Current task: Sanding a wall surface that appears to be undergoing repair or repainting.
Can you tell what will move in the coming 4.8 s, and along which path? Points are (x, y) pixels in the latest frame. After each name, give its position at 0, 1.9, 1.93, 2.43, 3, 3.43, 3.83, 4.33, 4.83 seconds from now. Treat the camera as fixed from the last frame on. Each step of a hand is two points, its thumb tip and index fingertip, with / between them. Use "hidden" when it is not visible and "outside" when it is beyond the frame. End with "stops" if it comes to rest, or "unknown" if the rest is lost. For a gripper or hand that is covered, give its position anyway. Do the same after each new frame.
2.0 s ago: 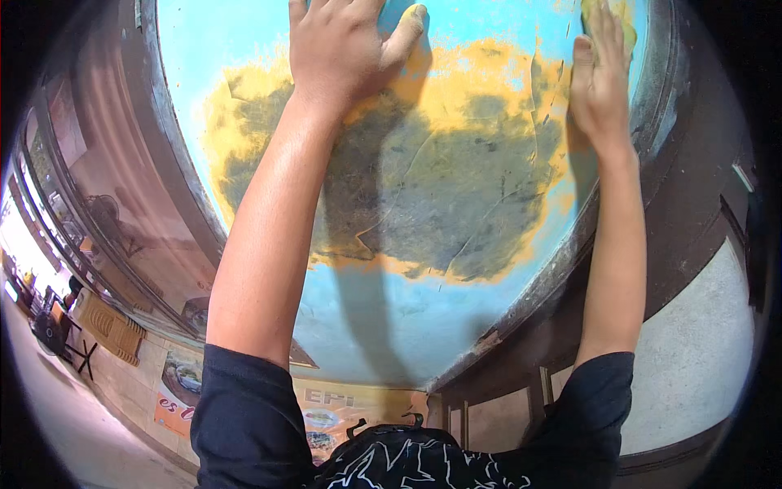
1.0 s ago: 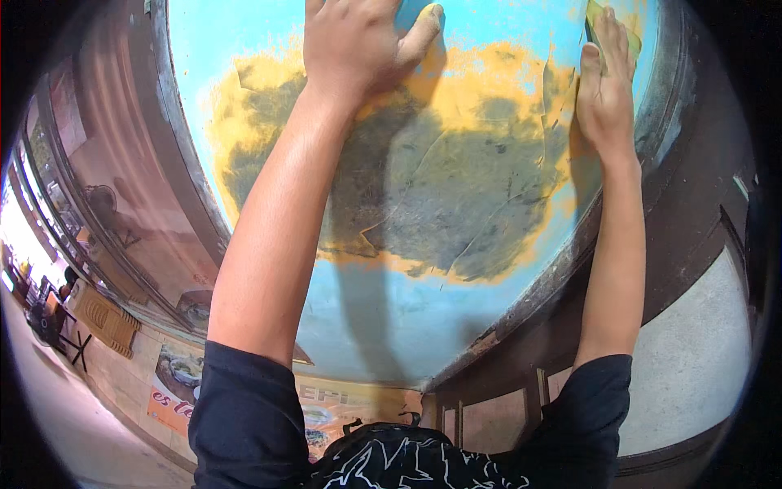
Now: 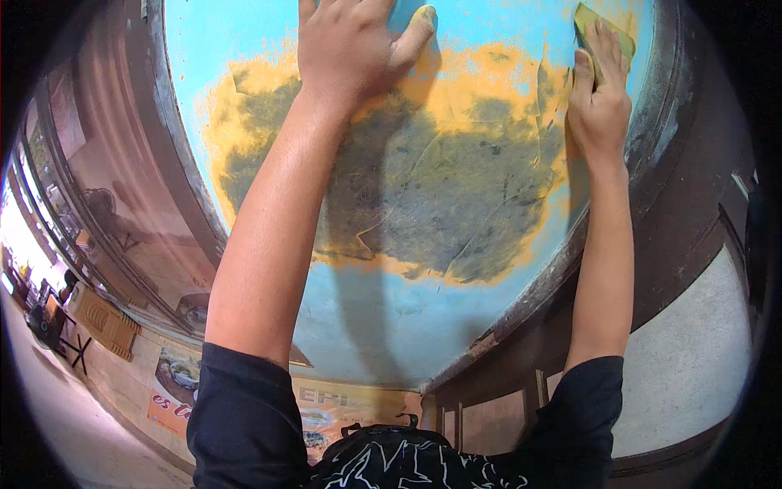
yellow-green sandpaper sheet: (604, 39) (604, 57) (601, 61) (595, 67) (606, 49) (609, 47) (590, 71) (595, 44) (616, 41)
right hand: (579, 51)/(586, 19) (558, 71)/(593, 31) (558, 73)/(592, 34) (557, 82)/(585, 44) (565, 72)/(591, 30) (575, 62)/(599, 27) (553, 84)/(581, 45) (562, 64)/(582, 23) (567, 37)/(585, 6)

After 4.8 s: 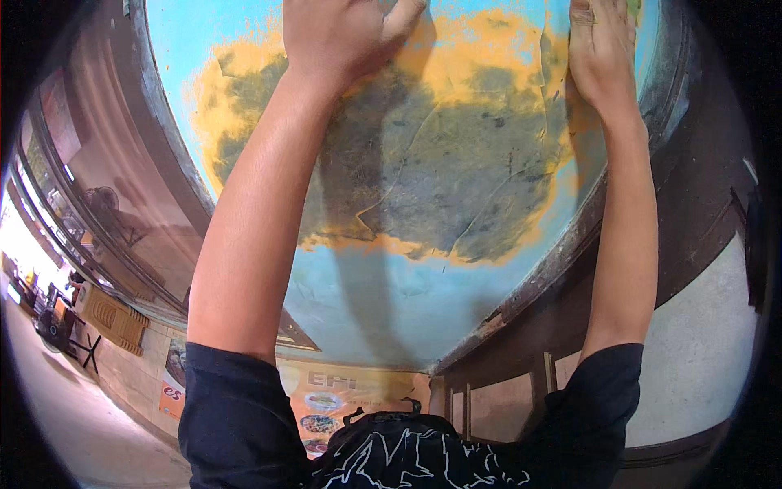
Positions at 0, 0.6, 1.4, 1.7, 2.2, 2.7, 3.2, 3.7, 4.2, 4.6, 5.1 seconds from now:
yellow-green sandpaper sheet: (623, 6) (618, 15) (616, 12) (591, 26) (610, 11) (617, 18) (618, 8) outside (623, 6) (598, 17) (626, 20)
right hand: outside (582, 26)/outside (584, 19)/outside (562, 51)/(578, 8) (584, 22)/outside (587, 40)/outside (589, 24)/outside outside (583, 2)/outside (564, 39)/outside (590, 30)/(603, 0)

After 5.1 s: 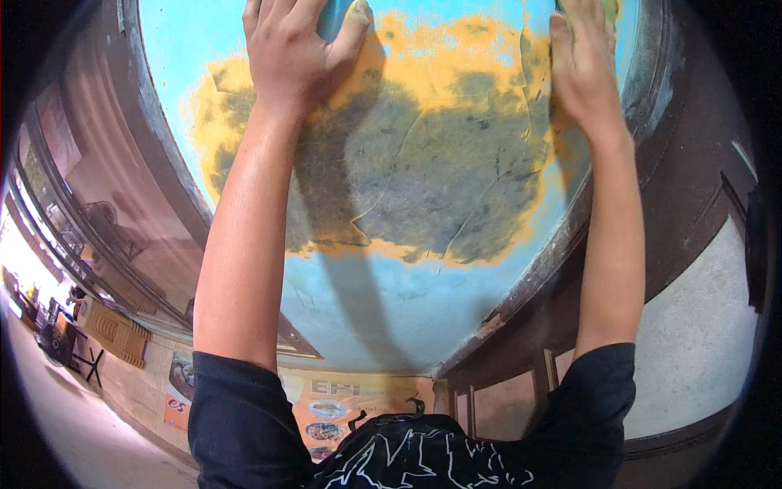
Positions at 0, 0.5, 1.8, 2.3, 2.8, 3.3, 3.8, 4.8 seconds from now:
yellow-green sandpaper sheet: (591, 7) (602, 4) (577, 17) (574, 14) outside (604, 12) (609, 23) (610, 21)
left hand: (354, 10)/outside outside (306, 10)/outside (300, 16)/outside (301, 22)/outside (321, 25)/outside (356, 23)/outside (375, 24)/outside
right hand: (554, 22)/outside (563, 19)/outside (537, 42)/outside (540, 36)/outside (551, 7)/outside (570, 20)/outside (575, 33)/outside (580, 18)/outside

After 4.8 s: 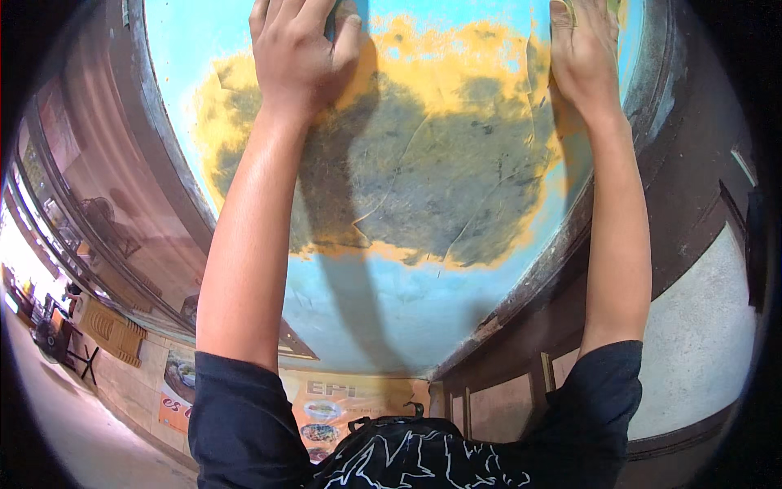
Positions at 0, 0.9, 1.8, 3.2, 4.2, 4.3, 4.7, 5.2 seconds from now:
yellow-green sandpaper sheet: (589, 5) (547, 11) (532, 17) (533, 24) (534, 13) (579, 5) (541, 26) (580, 28)
right hand: (552, 1)/outside (509, 27)/outside (497, 43)/(526, 1) (493, 36)/(529, 1) (510, 37)/outside (541, 17)/outside (512, 53)/(537, 11) (548, 54)/(564, 13)

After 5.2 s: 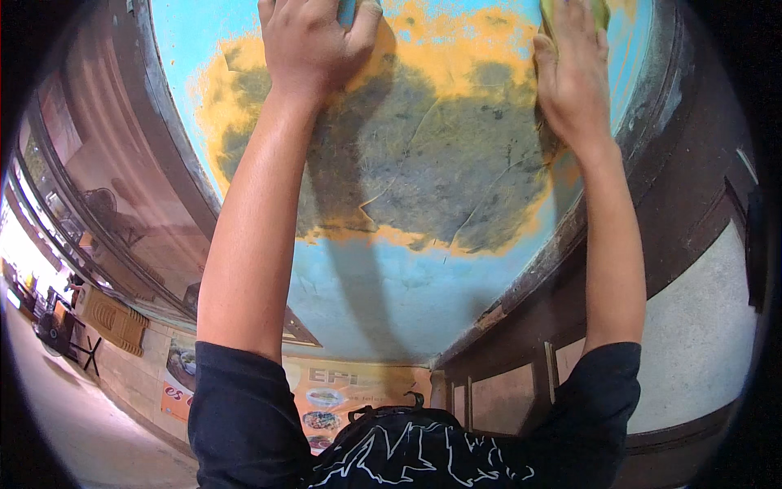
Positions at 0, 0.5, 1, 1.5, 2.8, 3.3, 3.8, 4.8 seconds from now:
yellow-green sandpaper sheet: (575, 11) (588, 27) (613, 34) hidden outside outside outside hidden
left hand: (358, 3)/outside (381, 2)/outside (410, 2)/outside (376, 5)/outside (301, 0)/outside outside outside unknown
right hand: (542, 37)/outside (560, 46)/(579, 5) (576, 44)/(599, 5) (531, 14)/outside (520, 4)/outside outside outside unknown

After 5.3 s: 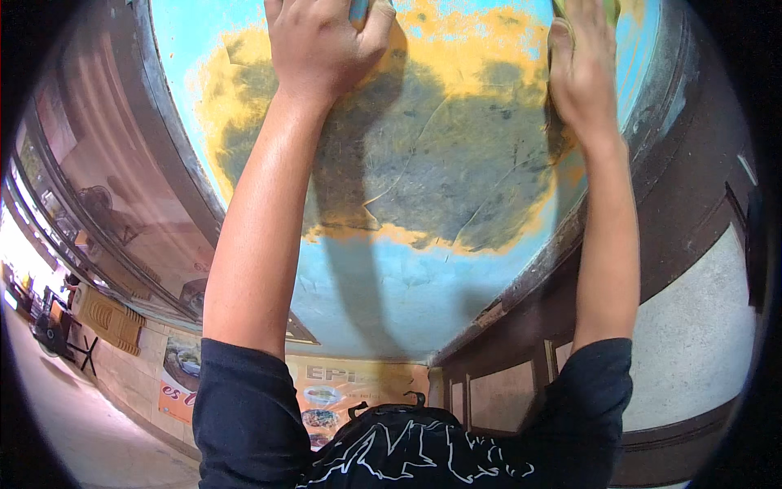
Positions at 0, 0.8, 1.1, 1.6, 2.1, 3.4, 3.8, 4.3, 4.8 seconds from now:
yellow-green sandpaper sheet: (585, 7) (545, 48) hidden hidden hidden (487, 58) hidden hidden hidden
right hand: (561, 14)/outside (513, 56)/(534, 17) (510, 28)/outside (493, 29)/outside (487, 15)/outside (457, 73)/(483, 36) (466, 13)/outside (458, 10)/outside (454, 4)/outside

